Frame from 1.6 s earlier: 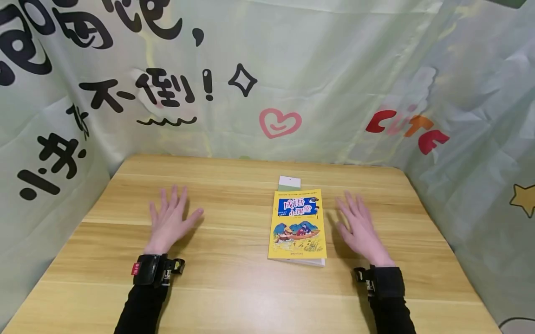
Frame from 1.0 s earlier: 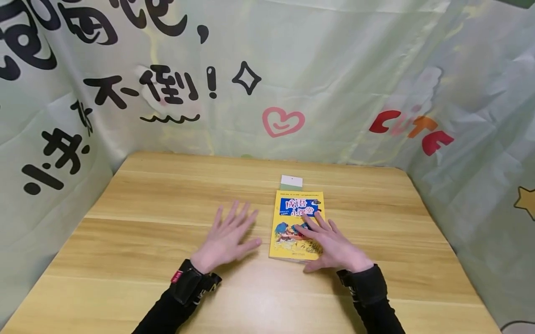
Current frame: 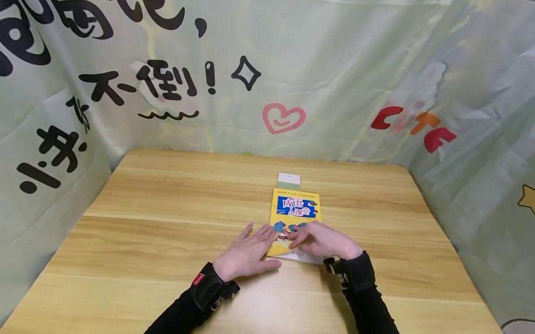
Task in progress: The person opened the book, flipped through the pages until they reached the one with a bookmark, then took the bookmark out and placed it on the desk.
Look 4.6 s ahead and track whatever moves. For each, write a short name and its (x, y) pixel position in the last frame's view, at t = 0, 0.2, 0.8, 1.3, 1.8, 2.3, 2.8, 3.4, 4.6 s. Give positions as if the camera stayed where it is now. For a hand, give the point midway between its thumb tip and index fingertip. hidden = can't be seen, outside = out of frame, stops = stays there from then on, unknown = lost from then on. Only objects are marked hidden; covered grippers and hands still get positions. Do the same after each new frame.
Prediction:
yellow paperback book: (296, 224) (296, 224) (293, 222) (290, 222) (279, 213) (271, 214) (269, 217) stops
left hand: (283, 248) (284, 249) (276, 252) (275, 209) (262, 213) (271, 233) (273, 244) (274, 243) (260, 217)
right hand: (298, 250) (296, 247) (290, 243) (297, 227) (283, 244) (288, 249) (294, 252) (292, 235) (284, 245)

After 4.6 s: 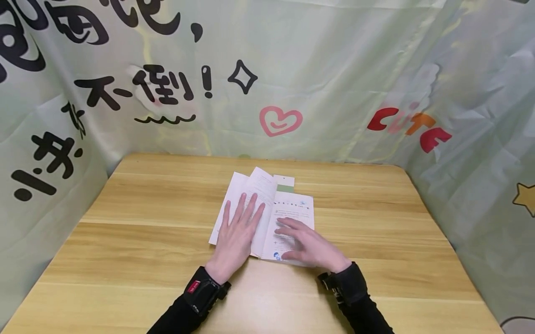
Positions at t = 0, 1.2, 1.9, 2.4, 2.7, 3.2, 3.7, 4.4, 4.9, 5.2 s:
left hand: (259, 219) (273, 249) stops
right hand: (283, 247) (288, 255) (291, 254) (295, 258) (295, 257) (297, 255) (293, 242) (287, 228) (267, 239) (260, 251)

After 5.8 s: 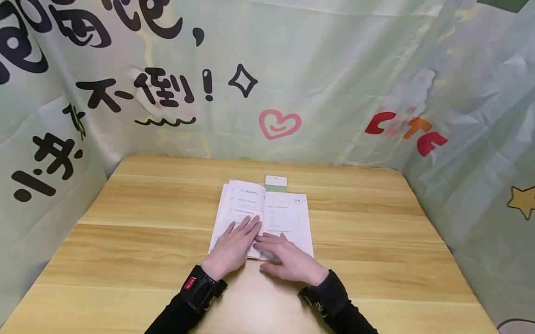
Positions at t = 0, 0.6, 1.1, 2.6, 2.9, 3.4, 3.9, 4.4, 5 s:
right hand: (260, 257) (273, 251) (280, 256) (285, 254) (285, 255) (285, 255) (284, 254) (284, 256) (285, 258)

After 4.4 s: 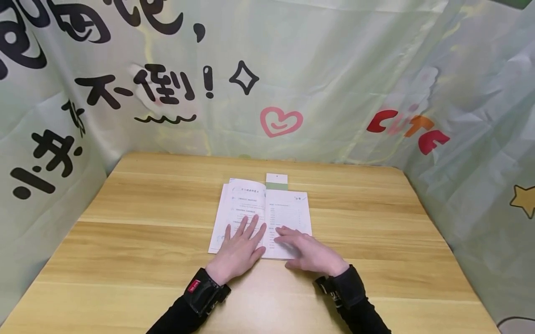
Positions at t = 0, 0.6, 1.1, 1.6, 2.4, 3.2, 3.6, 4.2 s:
right hand: (285, 255) (286, 257) (290, 258) (289, 251) (291, 245) (291, 243) (288, 240) (294, 225)

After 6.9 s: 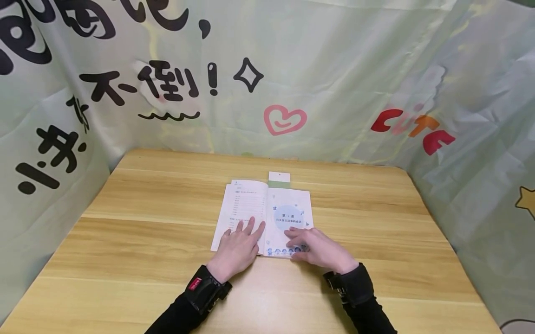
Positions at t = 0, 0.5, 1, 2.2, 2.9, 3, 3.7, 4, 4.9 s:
left hand: (265, 235) (266, 236) (266, 237) (265, 237) (263, 237) (263, 237) (265, 237) (271, 241) (276, 236)
right hand: (293, 255) (295, 245) (293, 233) (282, 247) (277, 251) (277, 253) (285, 258) (289, 254) (305, 221)

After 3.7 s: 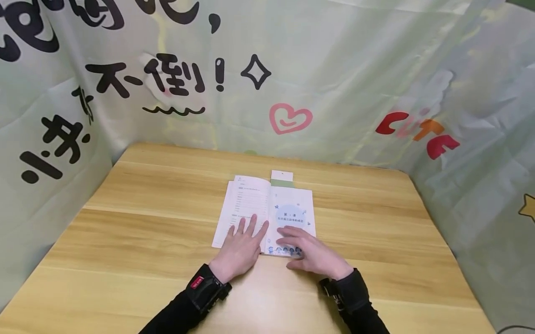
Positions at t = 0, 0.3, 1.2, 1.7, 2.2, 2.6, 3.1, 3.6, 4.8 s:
green and white bookmark: (282, 181) (282, 181) (282, 181) (282, 181) (282, 181) (290, 199) (331, 203) (341, 207) (335, 208)
left hand: (268, 235) (273, 239) (278, 235) (261, 207) (260, 221) (265, 220) (251, 211) (247, 209) (256, 203)
right hand: (286, 256) (291, 253) (308, 221) (293, 234) (293, 210) (292, 203) (341, 208) (352, 213) (355, 219)

